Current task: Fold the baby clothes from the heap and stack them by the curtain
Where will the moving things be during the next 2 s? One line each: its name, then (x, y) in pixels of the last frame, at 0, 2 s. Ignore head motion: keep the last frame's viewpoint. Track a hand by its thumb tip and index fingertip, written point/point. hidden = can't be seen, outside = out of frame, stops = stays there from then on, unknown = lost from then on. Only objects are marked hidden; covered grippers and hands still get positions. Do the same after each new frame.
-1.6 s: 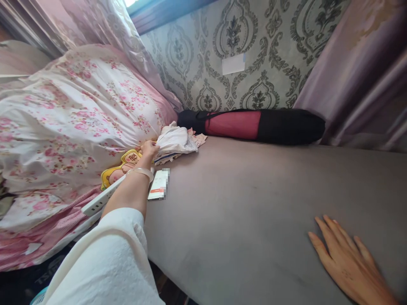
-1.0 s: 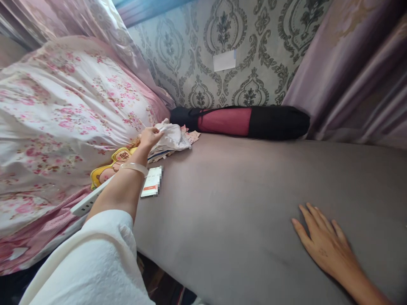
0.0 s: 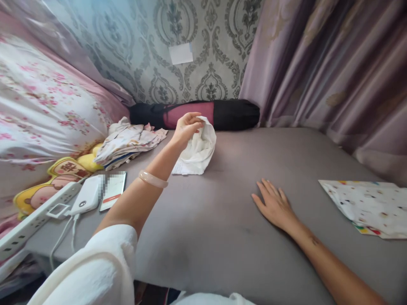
white baby shirt with bear print: (197, 151) (270, 173)
left hand: (202, 125)/(201, 115) (214, 151)/(213, 153)

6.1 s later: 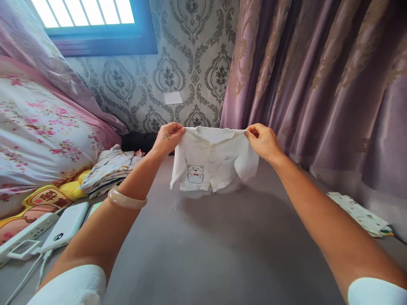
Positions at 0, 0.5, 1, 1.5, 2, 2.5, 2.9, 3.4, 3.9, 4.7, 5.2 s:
white baby shirt with bear print: (212, 158) (212, 164) (212, 177) (213, 213) (213, 217) (210, 211) (209, 207) (209, 206) (209, 201) stops
left hand: (185, 130)/(185, 132) (180, 131)/(181, 132) (164, 135)/(165, 134) (189, 175)/(190, 177) (194, 177)/(193, 178) (194, 174)/(193, 174) (195, 173)/(194, 174) (195, 172)/(194, 173) (178, 179)/(172, 184) (168, 180)/(162, 181) (162, 181)/(157, 176)
right hand: (244, 130)/(244, 133) (246, 130)/(246, 134) (263, 138)/(261, 141) (234, 174)/(233, 176) (229, 178)/(228, 179) (226, 175)/(226, 177) (224, 173)/(223, 174) (220, 173)/(220, 173) (237, 185)/(238, 189) (261, 184)/(257, 183) (264, 181)/(264, 177)

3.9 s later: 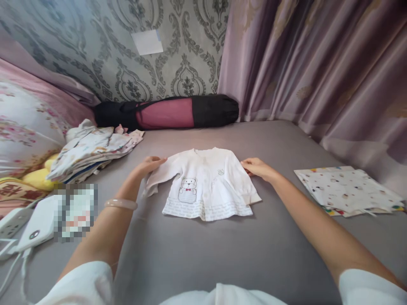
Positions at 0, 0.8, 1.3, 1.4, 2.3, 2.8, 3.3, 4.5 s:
left hand: (169, 160)/(163, 165) (155, 163)/(150, 163) (150, 163)/(144, 158) (152, 170)/(147, 169) (170, 202)/(166, 193) (202, 214)/(200, 214) (203, 198)/(204, 198) (211, 195)/(198, 181)
right hand: (239, 164)/(240, 167) (266, 161)/(262, 159) (270, 158)/(270, 152) (269, 160)/(267, 158) (247, 199)/(252, 203) (215, 215)/(215, 217) (221, 194)/(213, 194) (192, 170)/(191, 162)

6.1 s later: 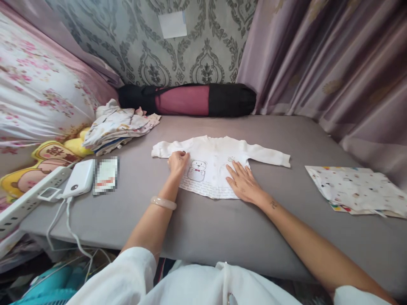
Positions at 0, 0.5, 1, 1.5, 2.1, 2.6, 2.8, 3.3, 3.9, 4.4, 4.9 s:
left hand: (188, 154)/(187, 156) (210, 165)/(210, 155) (233, 159)/(238, 157) (240, 156)/(239, 148) (242, 158)/(240, 146) (245, 159)/(241, 145) (245, 160)/(241, 144) (239, 159)/(239, 143) (208, 155)/(209, 147) (207, 157)/(206, 140) (207, 156)/(210, 147)
right hand: (228, 178)/(227, 166) (227, 178)/(227, 166) (253, 162)/(244, 160) (286, 157)/(289, 157) (288, 145)/(287, 147) (282, 123)/(283, 125) (264, 122)/(263, 123) (248, 124)/(247, 127) (230, 137)/(229, 138) (213, 136)/(218, 137) (215, 148)/(218, 142)

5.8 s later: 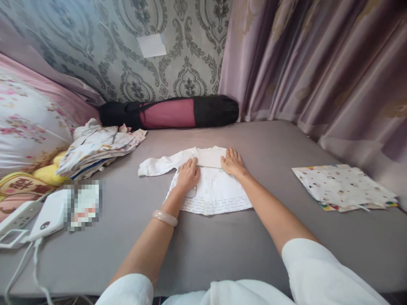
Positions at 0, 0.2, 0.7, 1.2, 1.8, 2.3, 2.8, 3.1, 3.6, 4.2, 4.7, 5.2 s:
left hand: (197, 169)/(197, 159) (196, 169)/(196, 159) (208, 173)/(205, 163) (208, 173)/(205, 163) (208, 173)/(204, 162) (206, 195)/(202, 181) (162, 174)/(164, 173) (142, 168)/(143, 168) (150, 166)/(146, 168) (140, 141)/(137, 143) (168, 135)/(165, 139) (201, 146)/(199, 149)
right hand: (223, 157)/(228, 150) (220, 155)/(223, 148) (208, 155)/(211, 148) (218, 157)/(222, 150) (221, 175)/(222, 164) (208, 175)/(209, 164) (192, 170)/(194, 160) (192, 169)/(194, 160) (184, 157)/(184, 155) (178, 160)/(181, 153) (196, 151)/(191, 148) (215, 152)/(210, 151)

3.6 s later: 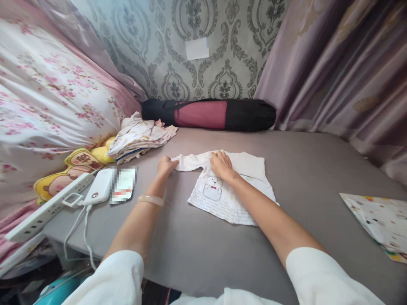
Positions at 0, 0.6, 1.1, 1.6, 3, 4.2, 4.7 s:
left hand: (178, 161)/(174, 163) (176, 138)/(172, 139) (202, 135)/(198, 138) (232, 150)/(229, 153) (209, 159)/(209, 157) (225, 161)/(223, 154) (226, 164)/(221, 156)
right hand: (212, 159)/(211, 157) (205, 160)/(208, 154) (224, 155)/(219, 151) (244, 159)/(239, 157) (232, 167)/(231, 159) stops

